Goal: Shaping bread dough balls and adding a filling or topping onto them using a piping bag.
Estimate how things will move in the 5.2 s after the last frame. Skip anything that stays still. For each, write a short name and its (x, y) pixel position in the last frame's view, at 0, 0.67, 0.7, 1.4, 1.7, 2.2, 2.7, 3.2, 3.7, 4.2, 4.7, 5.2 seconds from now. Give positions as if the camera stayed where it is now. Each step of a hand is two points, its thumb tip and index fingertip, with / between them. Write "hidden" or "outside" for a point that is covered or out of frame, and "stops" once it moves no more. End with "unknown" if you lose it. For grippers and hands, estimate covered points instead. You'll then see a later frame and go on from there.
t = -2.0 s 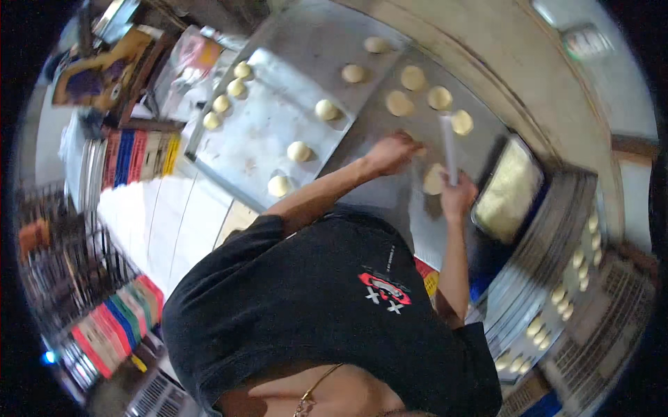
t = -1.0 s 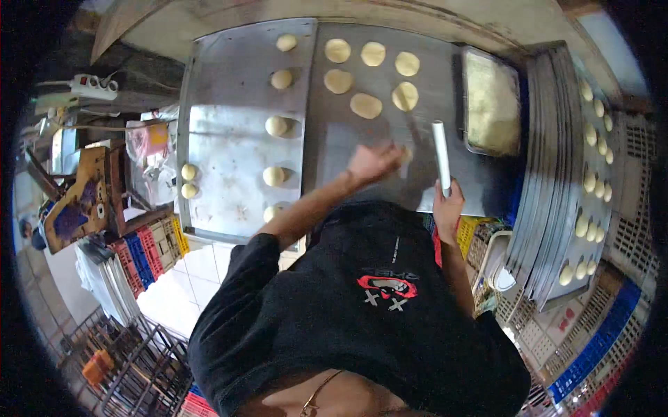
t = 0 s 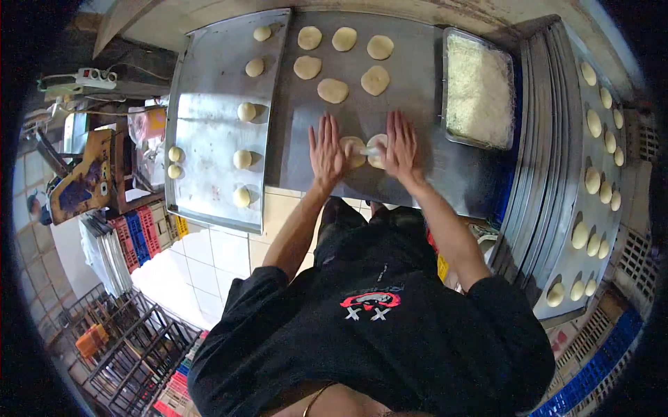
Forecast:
white rolling pin: (365, 151) (368, 130) (366, 133) (410, 90) (421, 119) (436, 140) (375, 163) (376, 144) (380, 176) (383, 110) (390, 135) (432, 109)
pale dough piece: (352, 152) (359, 159) (360, 160) (302, 103) stops
pale dough piece: (379, 151) (380, 160) (379, 162) (406, 84) stops
pale dough piece: (175, 172) (175, 172) (175, 172) (175, 172) (206, 167) (275, 158) (361, 152) (362, 147) (361, 150) (345, 158) (316, 156) (317, 157)
pale dough piece: (175, 154) (175, 154) (175, 154) (177, 153) (178, 152) (388, 157) (388, 155) (386, 148) (389, 147) (391, 154) (353, 116) (353, 116)
left hand: (351, 139)/(329, 114) (350, 153)/(346, 145) (355, 157)/(352, 151) (193, 145)/(181, 141) (181, 150)/(173, 157) (377, 170)/(379, 146) (357, 154)/(341, 128) (361, 126)/(342, 101) (340, 161)/(335, 145) (331, 151)/(331, 147) (311, 175)/(318, 166) (324, 202)/(335, 193)
right hand: (377, 139)/(393, 113) (394, 152)/(396, 144) (388, 156)/(390, 146) (421, 120)/(422, 98) (426, 146)/(432, 133) (433, 166)/(440, 169) (389, 162)/(400, 141) (390, 125)/(404, 101) (410, 170)/(410, 158) (392, 142)/(399, 137) (377, 165)/(388, 159) (437, 204)/(452, 198)

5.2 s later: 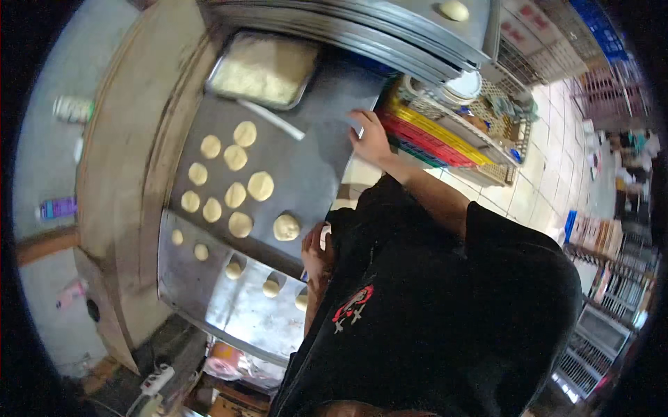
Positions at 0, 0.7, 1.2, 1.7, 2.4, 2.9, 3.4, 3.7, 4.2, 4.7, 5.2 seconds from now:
orange and blue filling bag: hidden (466, 128) (508, 112) (446, 140) (285, 201) (233, 175) (211, 179) (215, 178) (218, 179) (231, 180) (236, 156)
left hand: (328, 234)/(323, 223) (414, 185)/(415, 178) (493, 136)/(473, 112) (453, 154)/(432, 134) (267, 216)/(267, 192) (242, 188)/(246, 174) (208, 175)/(214, 171) (209, 177)/(219, 172) (210, 179)/(221, 176) (231, 177)/(232, 178) (226, 156)/(231, 156)
right hand: (357, 130)/(353, 113) (465, 123)/(464, 122) (520, 114)/(521, 124) (467, 175)/(453, 103) (273, 190)/(263, 183) (221, 191)/(213, 184) (202, 192)/(207, 190) (204, 190)/(209, 189) (207, 186)/(209, 184) (208, 182)/(217, 186) (213, 157)/(223, 159)

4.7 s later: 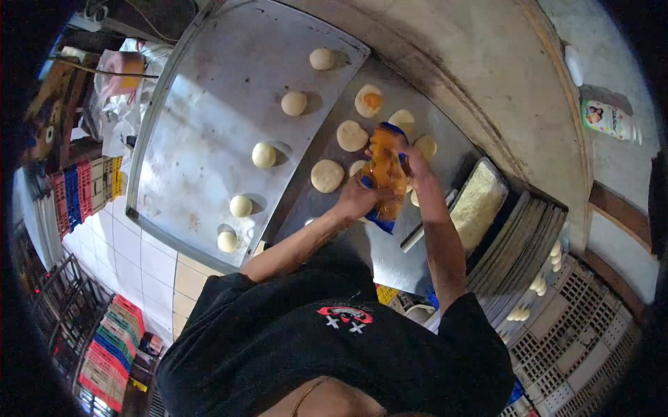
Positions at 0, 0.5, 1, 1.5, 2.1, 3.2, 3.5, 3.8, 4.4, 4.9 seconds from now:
orange and blue filling bag: (386, 175) (403, 172) (401, 173) (411, 191) (411, 187) (357, 189) (358, 185) (360, 186) (346, 219) (342, 223)
left hand: (394, 190)/(385, 173) (415, 181)/(407, 168) (412, 182)/(404, 167) (416, 209)/(411, 187) (426, 199)/(424, 182) (361, 203)/(356, 185) (368, 197)/(365, 183) (367, 196)/(363, 182) (347, 234)/(348, 220) (343, 233)/(344, 220)
right hand: (391, 140)/(378, 140) (408, 131)/(398, 136) (400, 136)/(393, 139) (420, 166)/(412, 161) (422, 162)/(414, 157) (354, 151)/(356, 153) (359, 138)/(357, 145) (361, 140)/(363, 148) (339, 181)/(336, 183) (337, 180)/(340, 182)

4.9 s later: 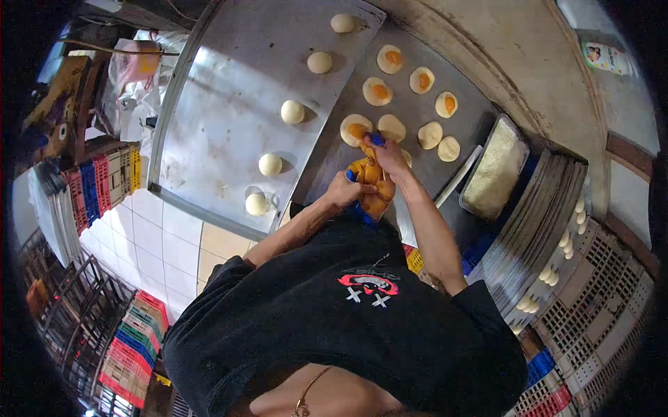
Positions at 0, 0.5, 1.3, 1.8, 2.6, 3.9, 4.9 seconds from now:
orange and blue filling bag: (373, 180) (391, 181) (401, 181) (414, 177) (410, 199) (407, 205) (419, 191)
left hand: (374, 189)/(374, 177) (388, 197)/(385, 183) (397, 198)/(392, 185) (411, 189)/(405, 174) (396, 214)/(405, 192) (415, 205)/(423, 193) (430, 172)/(426, 166)
right hand: (364, 138)/(367, 142) (392, 153)/(389, 149) (417, 145)/(412, 148) (431, 134)/(423, 148) (401, 212)/(408, 197) (417, 198)/(424, 188) (434, 161)/(426, 171)

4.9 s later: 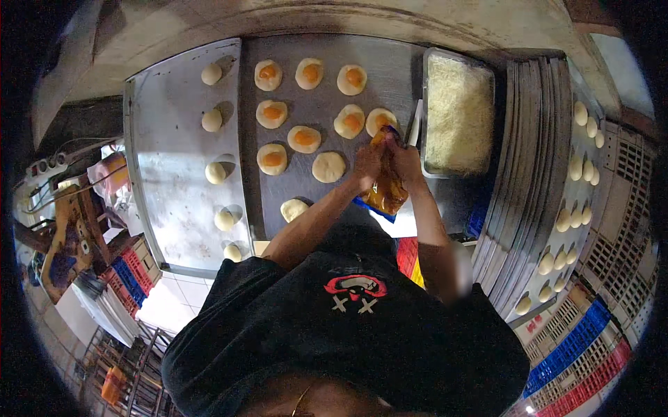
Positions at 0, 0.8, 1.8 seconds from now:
orange and blue filling bag: (385, 177) (359, 192) (346, 209)
left hand: (387, 153)/(384, 146) (339, 163)/(347, 178) (306, 195)/(328, 195)
right hand: (386, 139)/(386, 152) (342, 163)/(350, 167) (307, 198)/(324, 190)

